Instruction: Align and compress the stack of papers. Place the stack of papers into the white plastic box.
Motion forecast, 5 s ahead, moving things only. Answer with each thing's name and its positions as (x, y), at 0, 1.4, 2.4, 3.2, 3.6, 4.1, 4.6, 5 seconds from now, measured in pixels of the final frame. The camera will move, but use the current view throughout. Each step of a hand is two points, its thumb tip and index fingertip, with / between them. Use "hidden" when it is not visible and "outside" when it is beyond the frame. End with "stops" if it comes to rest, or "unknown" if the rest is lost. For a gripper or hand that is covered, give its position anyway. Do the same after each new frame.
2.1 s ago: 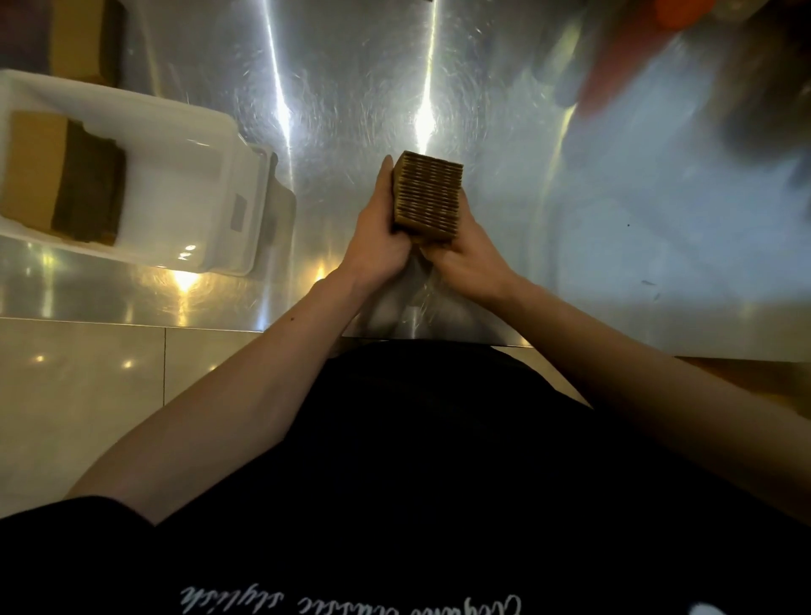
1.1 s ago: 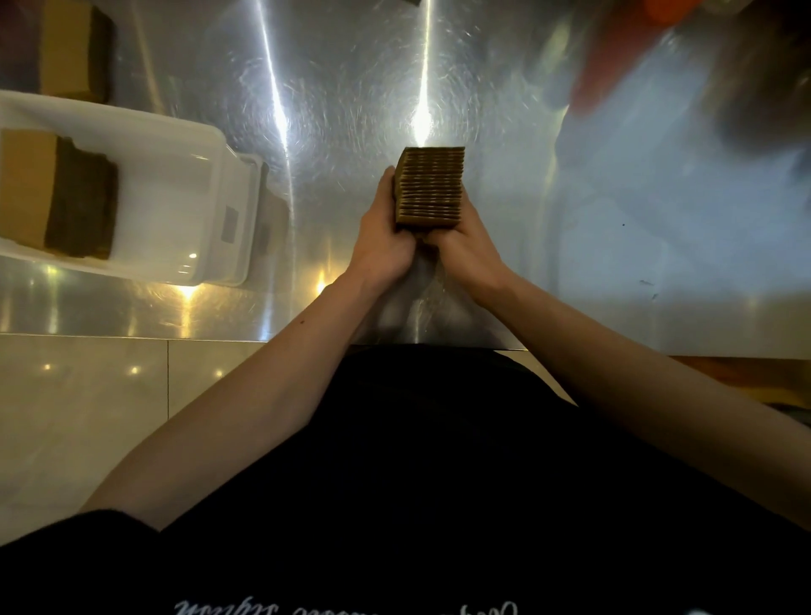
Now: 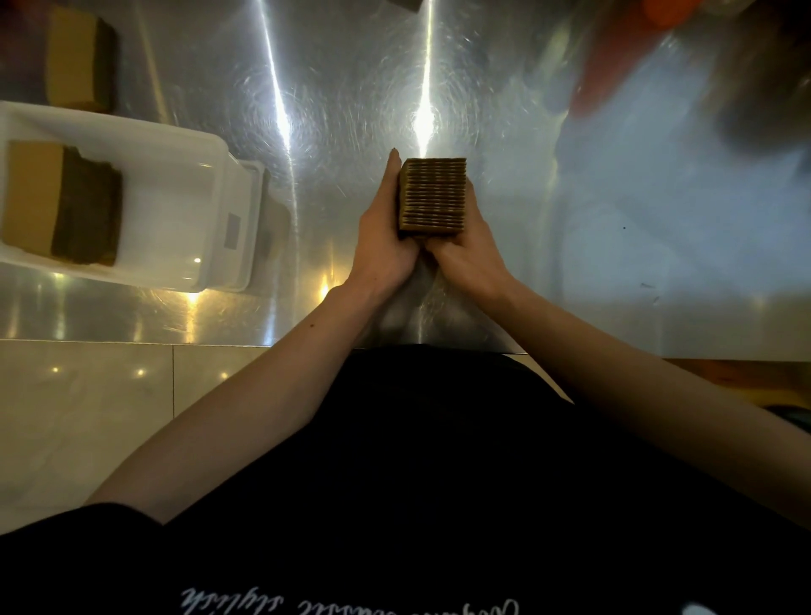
stack of brown corrugated papers: (432, 197) (433, 188) (440, 165) (400, 123) outside outside outside outside
left hand: (415, 223)/(392, 155) (407, 223)/(415, 184) (413, 195)/(411, 129) (371, 165)/(375, 99) (212, 33)/outside outside outside outside
right hand: (418, 226)/(448, 167) (415, 227)/(435, 173) (418, 206)/(439, 144) (377, 163)/(394, 93) (237, 41)/outside outside outside outside

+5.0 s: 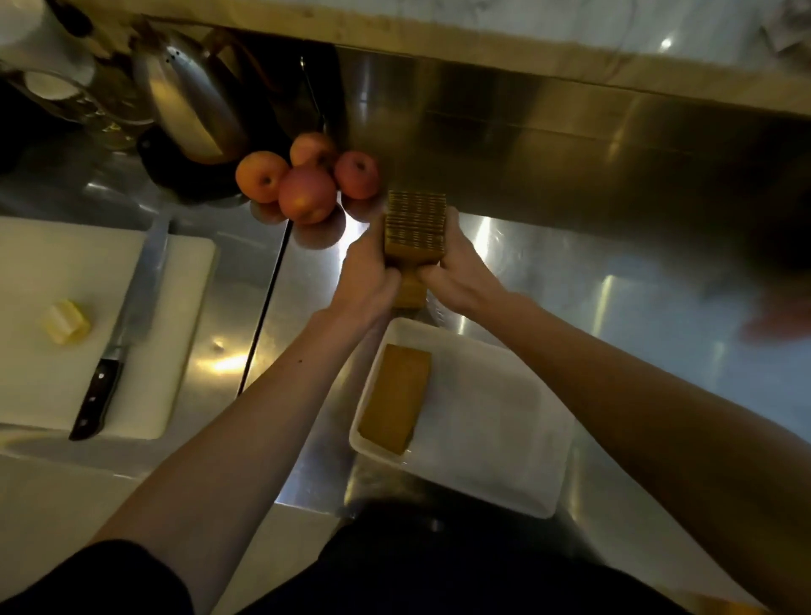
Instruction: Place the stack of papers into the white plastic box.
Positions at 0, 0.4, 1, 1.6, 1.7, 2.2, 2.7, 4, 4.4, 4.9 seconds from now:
stack of brown corrugated papers: (414, 228) (410, 253) (411, 247) (410, 237) (410, 238) (413, 235) (410, 233) (404, 243) (415, 247) (419, 254)
left hand: (390, 268)/(402, 228) (397, 282)/(399, 232) (400, 270)/(386, 218) (392, 265)/(384, 217) (389, 268)/(383, 220) (393, 260)/(387, 220) (392, 255)/(390, 225) (393, 241)/(397, 241) (399, 246)/(404, 250) (432, 240)/(405, 250)
right hand: (400, 265)/(414, 213) (390, 284)/(407, 236) (389, 274)/(415, 226) (396, 262)/(430, 210) (395, 260)/(431, 212) (400, 258)/(426, 218) (403, 257)/(421, 217) (406, 239)/(411, 242) (413, 240)/(419, 247) (419, 249)/(424, 253)

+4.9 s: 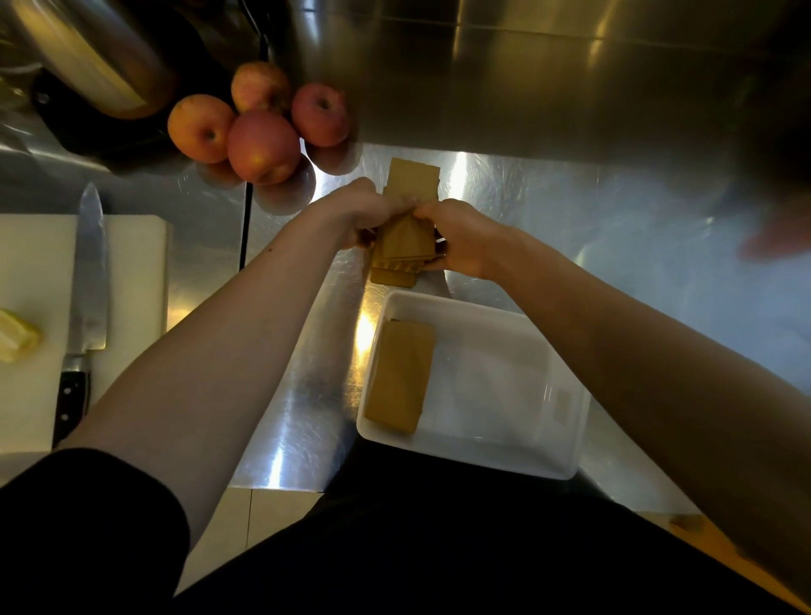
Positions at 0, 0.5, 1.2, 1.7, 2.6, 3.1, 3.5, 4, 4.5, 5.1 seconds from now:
stack of brown corrugated papers: (409, 212) (409, 224) (419, 236) (420, 200) (429, 204) (429, 201) (430, 203) (434, 199) (435, 196) (476, 189)
smaller stack of brown papers: (394, 275) (401, 279) (417, 235) (420, 152) hidden hidden hidden hidden hidden hidden
left hand: (424, 194)/(391, 206) (420, 214)/(393, 221) (432, 243)/(402, 213) (427, 243)/(392, 173) (435, 246)/(397, 165) (435, 247)/(395, 165) (438, 243)/(399, 170) (439, 235)/(407, 172) (441, 237)/(415, 175) (488, 247)/(462, 170)
right hand: (410, 207)/(414, 210) (413, 221)/(416, 217) (425, 253)/(421, 228) (409, 240)/(428, 170) (412, 248)/(437, 177) (414, 244)/(437, 176) (423, 246)/(439, 186) (422, 240)/(440, 179) (421, 238)/(436, 182) (473, 238)/(487, 168)

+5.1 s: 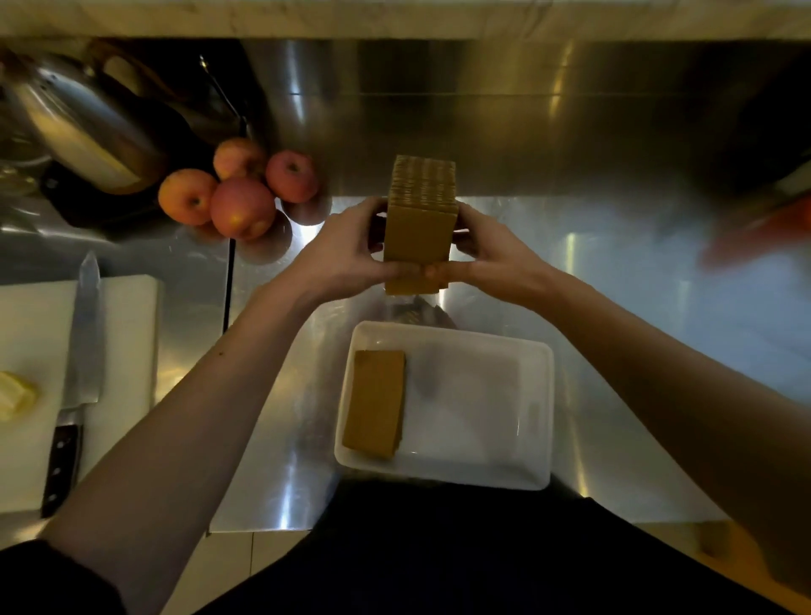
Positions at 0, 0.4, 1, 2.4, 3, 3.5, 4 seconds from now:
stack of brown corrugated papers: (419, 224) (452, 266) (481, 377) (480, 399) (500, 405) (517, 414) (517, 413)
left hand: (429, 272)/(408, 210) (461, 308)/(428, 249) (490, 419)/(474, 369) (489, 412)/(480, 376) (510, 394)/(500, 373) (514, 381)/(511, 378) (503, 377)/(516, 384)
right hand: (422, 267)/(431, 207) (465, 292)/(463, 250) (495, 400)/(493, 363) (546, 404)/(537, 385) (554, 383)/(520, 379) stops

